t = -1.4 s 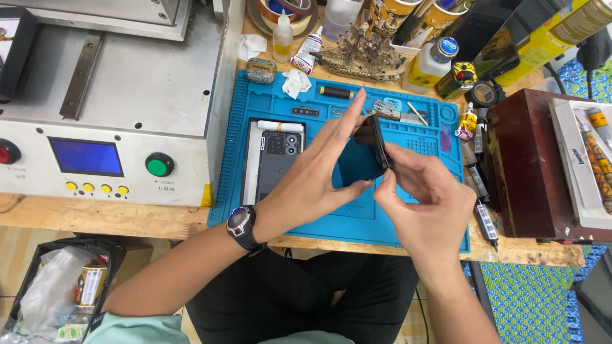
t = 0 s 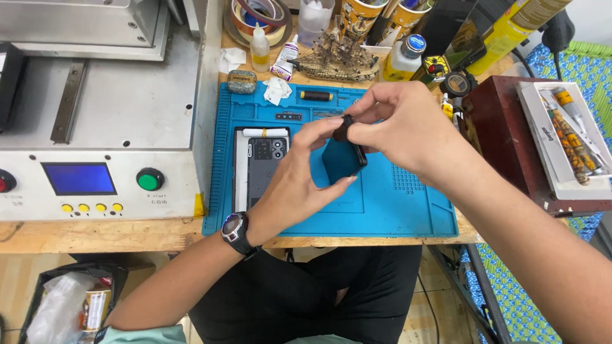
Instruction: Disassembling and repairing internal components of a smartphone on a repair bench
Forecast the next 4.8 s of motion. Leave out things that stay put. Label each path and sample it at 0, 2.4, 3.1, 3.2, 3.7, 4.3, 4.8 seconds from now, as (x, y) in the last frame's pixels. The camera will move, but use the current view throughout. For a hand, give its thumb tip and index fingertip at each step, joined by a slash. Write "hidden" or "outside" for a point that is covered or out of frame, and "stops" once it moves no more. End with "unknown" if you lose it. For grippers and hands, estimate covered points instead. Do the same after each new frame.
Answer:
opened smartphone body with white battery: (345, 158) (347, 185) stops
black phone midframe with foil sheet: (354, 148) (347, 185) stops
yellow precision screwdriver: hidden hidden (323, 147) (322, 147) (310, 153) (316, 164) (321, 168)
left hand: (353, 179)/(335, 123) (332, 229)/(327, 217) (330, 226)/(332, 211) (329, 226)/(331, 211) (324, 225)/(328, 213) (325, 178)/(322, 139) (301, 185)/(294, 153)
right hand: (356, 130)/(350, 120) (446, 161)/(448, 158) (319, 166)/(341, 139) (318, 165)/(339, 139) (314, 172)/(321, 144) (335, 173)/(325, 155) (340, 174)/(330, 154)

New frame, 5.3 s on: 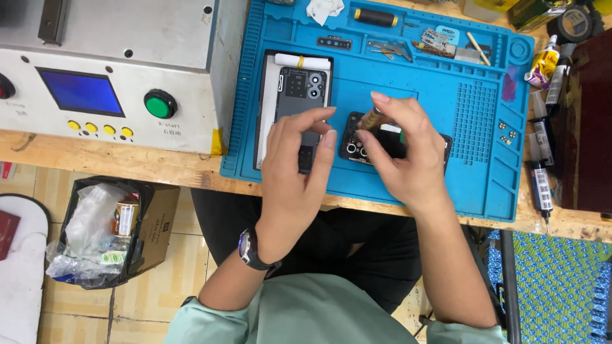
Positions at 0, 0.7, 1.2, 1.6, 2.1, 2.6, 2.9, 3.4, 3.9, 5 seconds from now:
black phone midframe with foil sheet: (392, 142) (392, 142) (392, 142) (392, 146) (397, 147) (397, 159) (389, 184) (386, 193) (381, 192) (390, 184)
yellow precision screwdriver: (371, 118) (414, 104) (470, 128) stops
left hand: (329, 136)/(332, 111) (355, 143)/(348, 140) (298, 126)/(300, 109) (346, 167)/(381, 90) (341, 137)/(384, 100) (325, 139)/(385, 127) (334, 169)/(363, 161) (338, 182)/(350, 181) (337, 182)/(347, 183) (349, 177)/(362, 171)
right hand: (360, 131)/(378, 96) (401, 117)/(464, 65) (473, 142)/(479, 113) (406, 178)/(410, 116) (410, 176)/(414, 110) (419, 179)/(422, 138) (430, 204)/(409, 178) (405, 177)/(398, 167) (380, 168)/(383, 162) (391, 161)/(392, 161)

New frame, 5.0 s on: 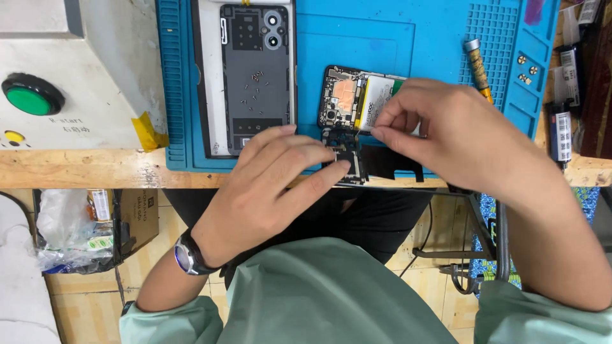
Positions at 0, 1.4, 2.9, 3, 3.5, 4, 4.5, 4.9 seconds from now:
black phone midframe with foil sheet: (380, 160) (399, 56) (403, 90) (402, 91) (402, 93) (406, 96) (405, 92) (398, 98)
left hand: (326, 171)/(342, 163) (335, 74)/(362, 44) (360, 115)/(382, 41) (360, 116)/(383, 43) (359, 122)/(379, 49) (359, 127)/(379, 55) (354, 124)/(375, 50) (355, 127)/(377, 57)
right hand: (380, 135)/(381, 134) (415, 12)/(426, 2) (412, 43)/(402, 24) (410, 40)/(402, 29) (411, 39)/(406, 35) (410, 46)/(403, 36) (408, 43)/(403, 30) (403, 35)/(417, 46)

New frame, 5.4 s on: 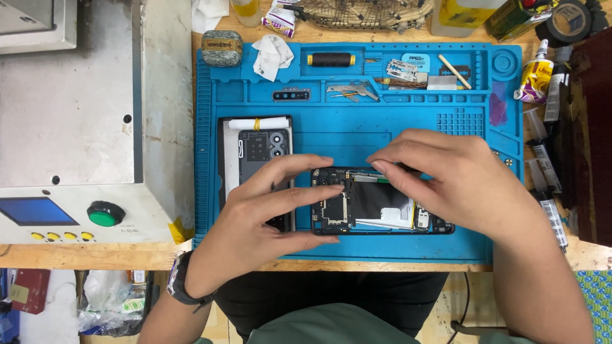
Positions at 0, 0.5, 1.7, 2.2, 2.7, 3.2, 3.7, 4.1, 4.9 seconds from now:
opened smartphone body with white battery: (382, 211) (382, 211) (382, 211) (382, 211) (374, 210) (371, 159) (371, 144) (368, 136) (368, 136)
black phone midframe with foil sheet: (382, 201) (381, 196) (388, 173) (394, 160) (428, 171) (412, 214) (395, 219) (390, 214) (395, 224)
left hand: (330, 237)/(338, 191) (329, 235)/(337, 186) (362, 259)/(358, 255) (355, 257)/(360, 246) (350, 247)/(343, 230) (342, 206)/(341, 192) (338, 189)/(341, 174) (361, 279)/(356, 275) (365, 264)/(358, 264)
right hand: (380, 172)/(372, 166) (389, 175)/(382, 164) (403, 148)/(399, 144) (410, 134)/(410, 133) (456, 148)/(452, 151) (436, 199)/(433, 196) (409, 205)/(403, 198) (402, 197)/(401, 193) (411, 211)/(410, 203)

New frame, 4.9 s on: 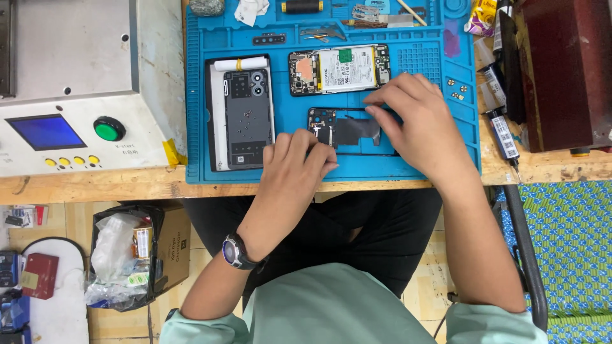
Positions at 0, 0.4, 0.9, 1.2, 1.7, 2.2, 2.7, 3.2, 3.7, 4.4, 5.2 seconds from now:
black phone midframe with foil sheet: (361, 131) (352, 138) (346, 124) (346, 120) (358, 128) (358, 128) (358, 128) (360, 125) (360, 130) (367, 144) (366, 142)
small black side button: hidden hidden hidden hidden hidden hidden (343, 173) (361, 160) (358, 162) hidden hidden
left hand: (333, 162)/(327, 159) (324, 169)/(327, 166) (315, 176)/(315, 177) (312, 179)/(312, 179) (308, 170)/(310, 162) (310, 156)/(310, 149) (316, 155)/(333, 153) (318, 142)/(316, 88) (314, 130)/(315, 97) (310, 125)/(313, 110) (306, 123)/(312, 109)
right hand: (369, 108)/(368, 103) (367, 136)/(366, 134) (349, 117)/(349, 112) (348, 112)/(353, 110) (360, 101)/(358, 97) (336, 158)/(336, 146) (348, 164)/(344, 160) (363, 145)/(365, 145) (353, 147)/(355, 145) (337, 150)/(337, 152) (339, 148)/(335, 146)

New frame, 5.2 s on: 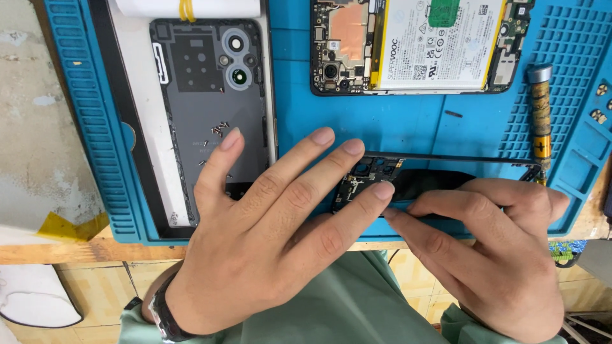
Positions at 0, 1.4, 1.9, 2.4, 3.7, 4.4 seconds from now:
black phone midframe with foil sheet: (435, 186) (436, 174) stops
left hand: (366, 216)/(383, 185) (351, 190)/(380, 178) (355, 187)/(382, 175) (353, 184)/(379, 175) (350, 184)/(379, 171) (349, 182)/(376, 172)
right hand: (404, 223)/(394, 215) (396, 214)/(398, 219) (393, 210)/(400, 213) (391, 211)/(398, 214) (404, 213)/(406, 214) (407, 211)/(418, 221)

